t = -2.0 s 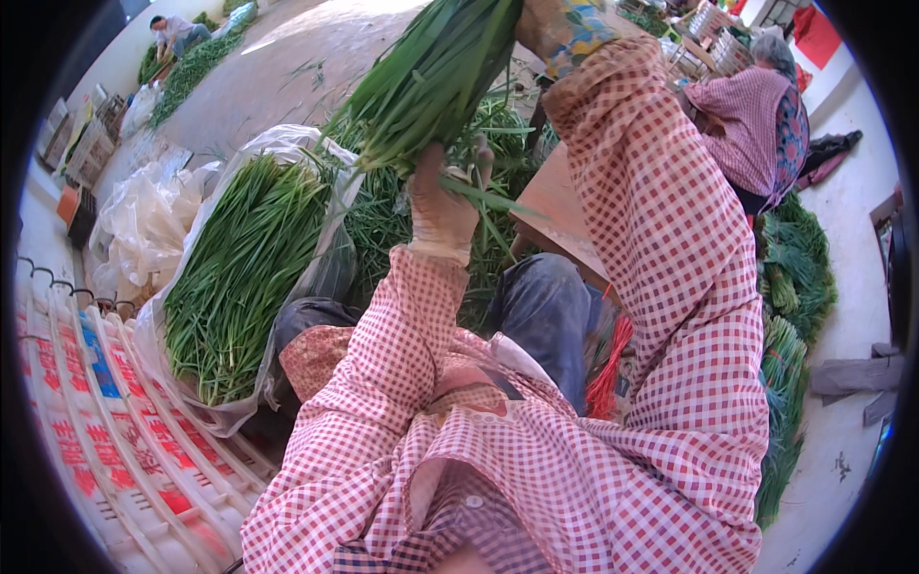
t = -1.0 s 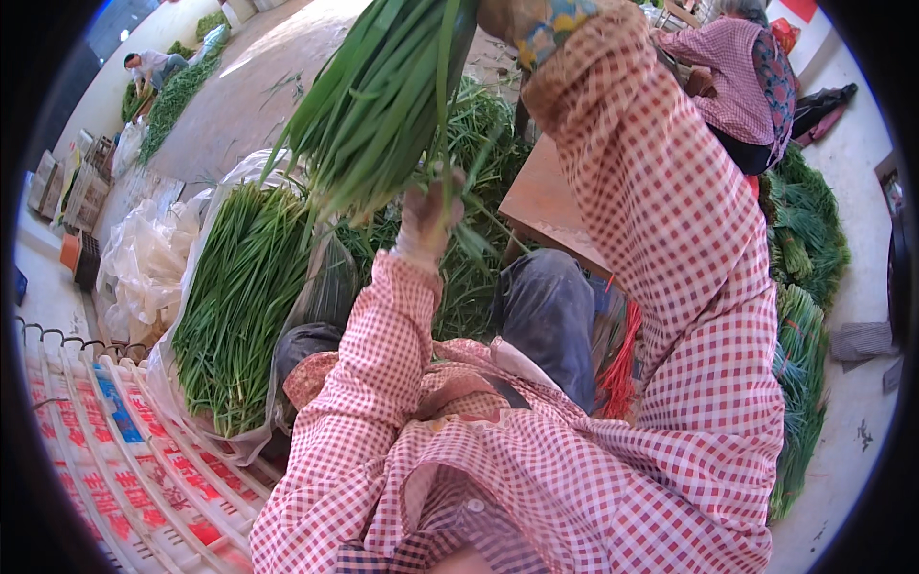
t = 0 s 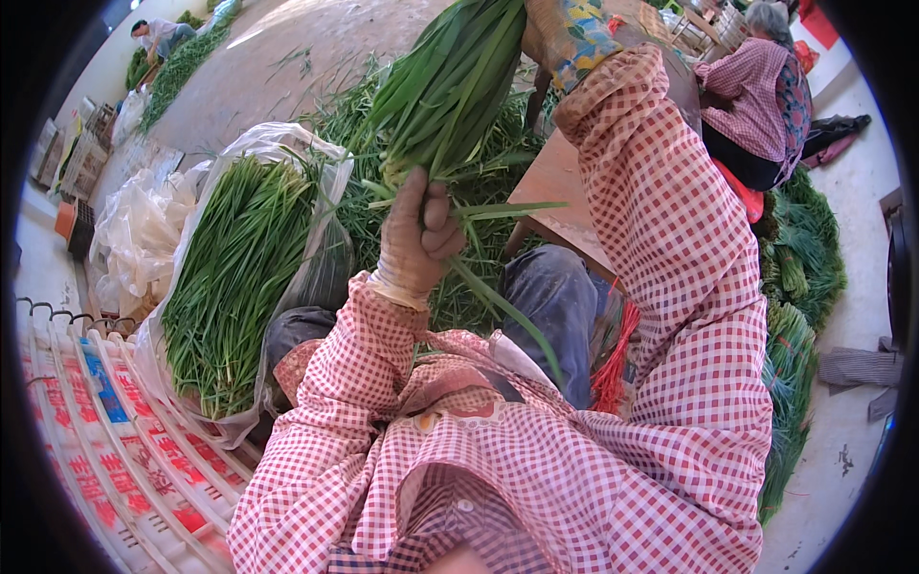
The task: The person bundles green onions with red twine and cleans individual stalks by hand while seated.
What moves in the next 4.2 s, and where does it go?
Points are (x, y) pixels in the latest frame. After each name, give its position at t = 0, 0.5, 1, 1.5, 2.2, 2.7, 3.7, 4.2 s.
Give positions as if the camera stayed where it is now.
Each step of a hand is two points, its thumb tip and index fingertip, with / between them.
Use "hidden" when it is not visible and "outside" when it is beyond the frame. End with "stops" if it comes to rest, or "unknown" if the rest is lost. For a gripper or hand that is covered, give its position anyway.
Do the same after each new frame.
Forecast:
bunch of green onions: (452, 83) (343, 29) (357, 286) (351, 347) (396, 355) (405, 352) (434, 361) (395, 365)
left hand: (407, 175)/(443, 188) (394, 232)/(426, 228) (327, 306)/(374, 298) (372, 413)/(368, 358) (408, 395)/(417, 373) (379, 386)/(391, 366) (396, 399)/(405, 376) (384, 414)/(394, 385)
right hand: outside (365, 67)/(354, 48) (350, 382)/(318, 392) (396, 310)/(398, 249) (424, 296)/(419, 279) (418, 314)/(412, 286) (409, 324)/(413, 312) (444, 234)/(429, 226)

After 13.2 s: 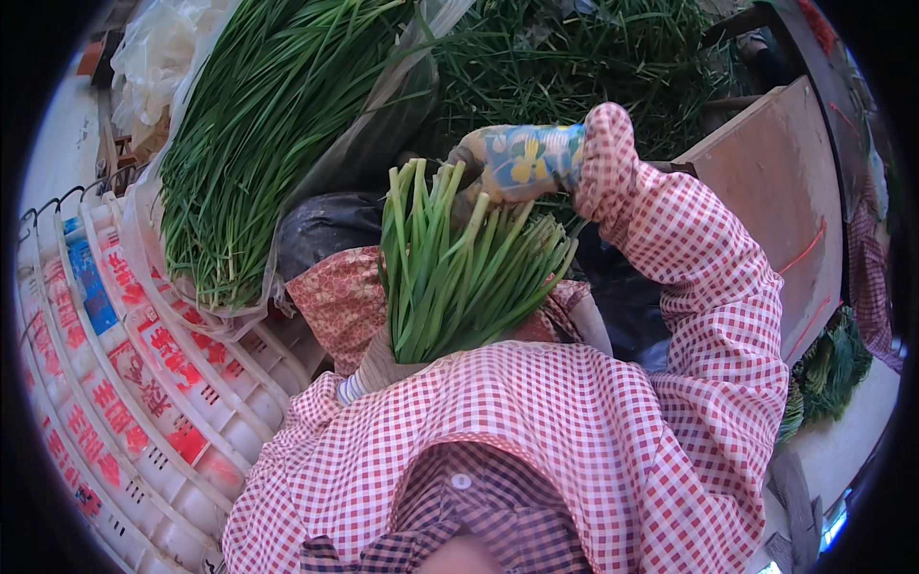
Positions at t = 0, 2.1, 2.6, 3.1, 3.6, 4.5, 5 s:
bunch of green onions: (457, 280) (446, 276) hidden hidden hidden (500, 270) (531, 285)
right hand: (473, 212)/(455, 192) (493, 249)/(466, 229) (568, 76)/(567, 58) (465, 174)/(452, 179) (492, 201)/(478, 175) (533, 127)/(494, 133) (630, 171)/(535, 165)

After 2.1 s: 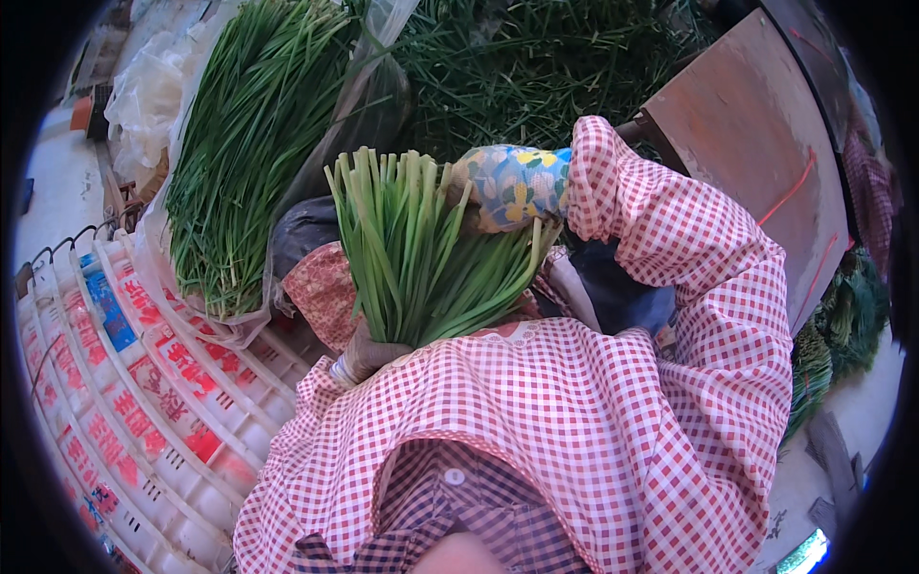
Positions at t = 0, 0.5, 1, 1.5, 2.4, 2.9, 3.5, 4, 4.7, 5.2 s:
bunch of green onions: (424, 258) hidden hidden hidden (472, 245) (491, 248) (501, 267) (475, 243) (448, 303) (457, 280)
right hand: (463, 226)/(438, 213) (520, 57)/(518, 41) (427, 160)/(419, 168) (463, 185)/(450, 165) (485, 107)/(454, 121) (568, 121)/(473, 134) (483, 167)/(461, 155) (501, 257)/(470, 138) (491, 249)/(473, 153) (489, 246)/(478, 160)

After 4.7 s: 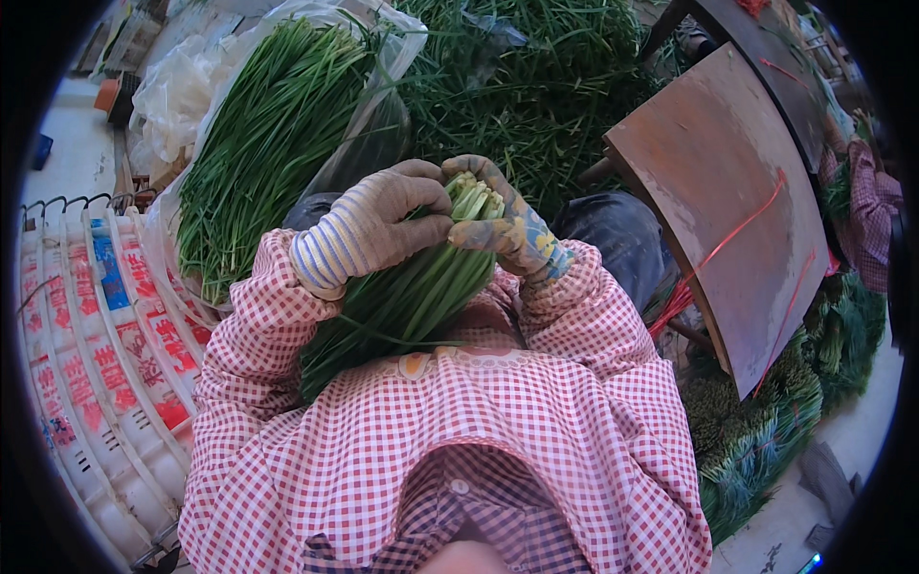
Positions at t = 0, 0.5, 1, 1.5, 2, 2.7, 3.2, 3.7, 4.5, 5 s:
bunch of green onions: (416, 287) (426, 271) (414, 285) (410, 283) (482, 281) (593, 45) (466, 115) (458, 66) (664, 45) (679, 146)
left hand: (448, 233)/(442, 221) (425, 159)/(426, 149) (471, 225)/(456, 231) (435, 93)/(427, 64) (496, 339)/(489, 261) (474, 378)/(505, 328) (372, 169)/(474, 123) (403, 112)/(497, 63) (760, 198)/(763, 180) (597, 79)/(603, 82)
right hand: (455, 236)/(448, 164) (455, 239)/(453, 171) (450, 240)/(452, 176) (459, 239)/(459, 177) (466, 269)/(467, 226) outside (424, 250)/(408, 245) (609, 130)/(602, 122) (743, 206)/(783, 145) (720, 250)/(766, 209)

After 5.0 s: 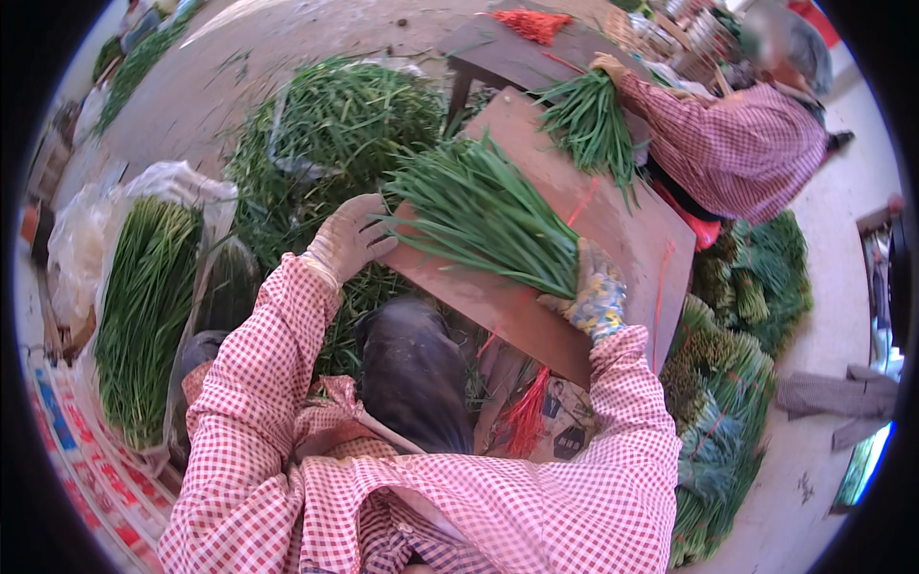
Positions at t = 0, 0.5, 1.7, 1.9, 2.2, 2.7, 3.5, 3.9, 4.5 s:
bunch of green onions: (488, 215) (529, 204) (518, 215) stops
bunch of green onions: hidden hidden (163, 273) (161, 272) (175, 293) (180, 287) (169, 297) (176, 290) (177, 288)
left hand: (363, 197)/(379, 194) (269, 317)/(259, 286) (164, 260)/(165, 236) (176, 265)/(164, 242) (165, 278)/(153, 249) (162, 249)/(142, 222) (139, 231)/(142, 217) (147, 248)/(140, 222) (157, 260)/(146, 235)
right hand: (548, 298)/(585, 236) (576, 291)/(613, 223) (180, 220)/(196, 194) (153, 237)/(182, 191) (180, 210)/(187, 202) (181, 197)/(187, 199) (190, 204)/(196, 201) (191, 205)/(197, 203) (200, 213)/(208, 208)

